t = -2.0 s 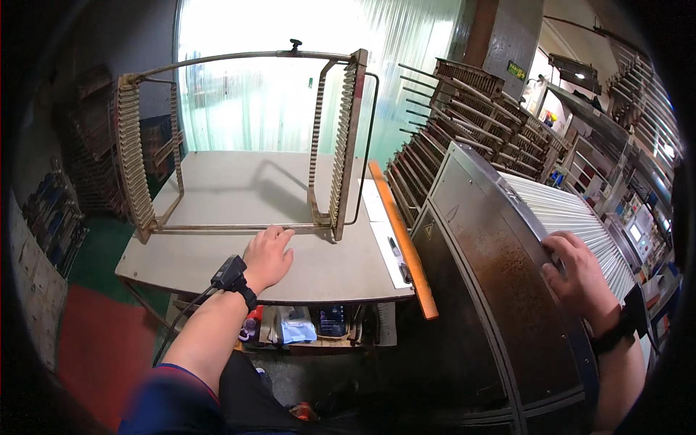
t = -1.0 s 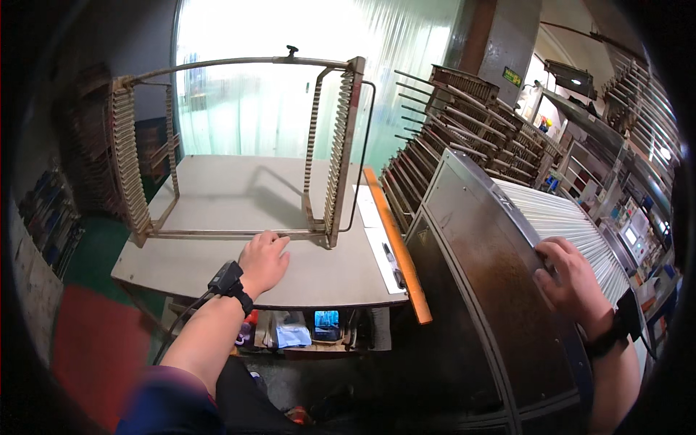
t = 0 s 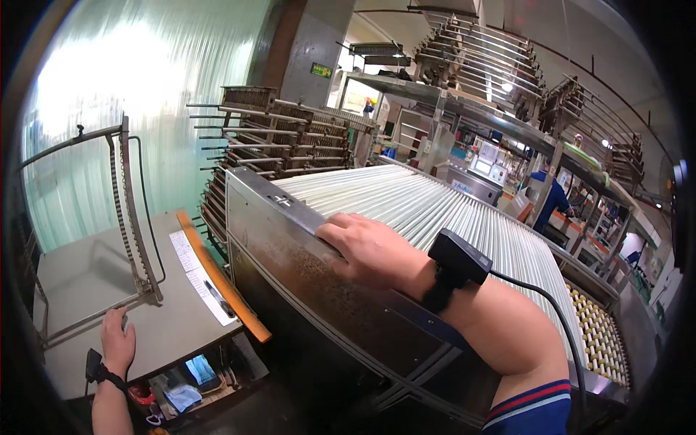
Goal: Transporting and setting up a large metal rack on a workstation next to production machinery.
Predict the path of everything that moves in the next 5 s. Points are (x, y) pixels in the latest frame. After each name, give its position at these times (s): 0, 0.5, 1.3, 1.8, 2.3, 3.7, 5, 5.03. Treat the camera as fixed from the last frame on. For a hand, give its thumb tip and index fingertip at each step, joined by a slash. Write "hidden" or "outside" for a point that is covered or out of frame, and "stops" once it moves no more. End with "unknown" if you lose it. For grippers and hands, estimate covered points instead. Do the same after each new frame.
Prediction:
large slotted metal rack: (87, 228) (74, 237) (67, 245) stops
left hand: (128, 328)/(123, 312) (128, 329)/(126, 320) (137, 328)/(134, 318) (134, 326)/(130, 319) (136, 330)/(133, 327) (136, 332)/(134, 323) stops
right hand: (327, 256)/(329, 240) (327, 258)/(324, 237) (337, 261)/(331, 237) stops

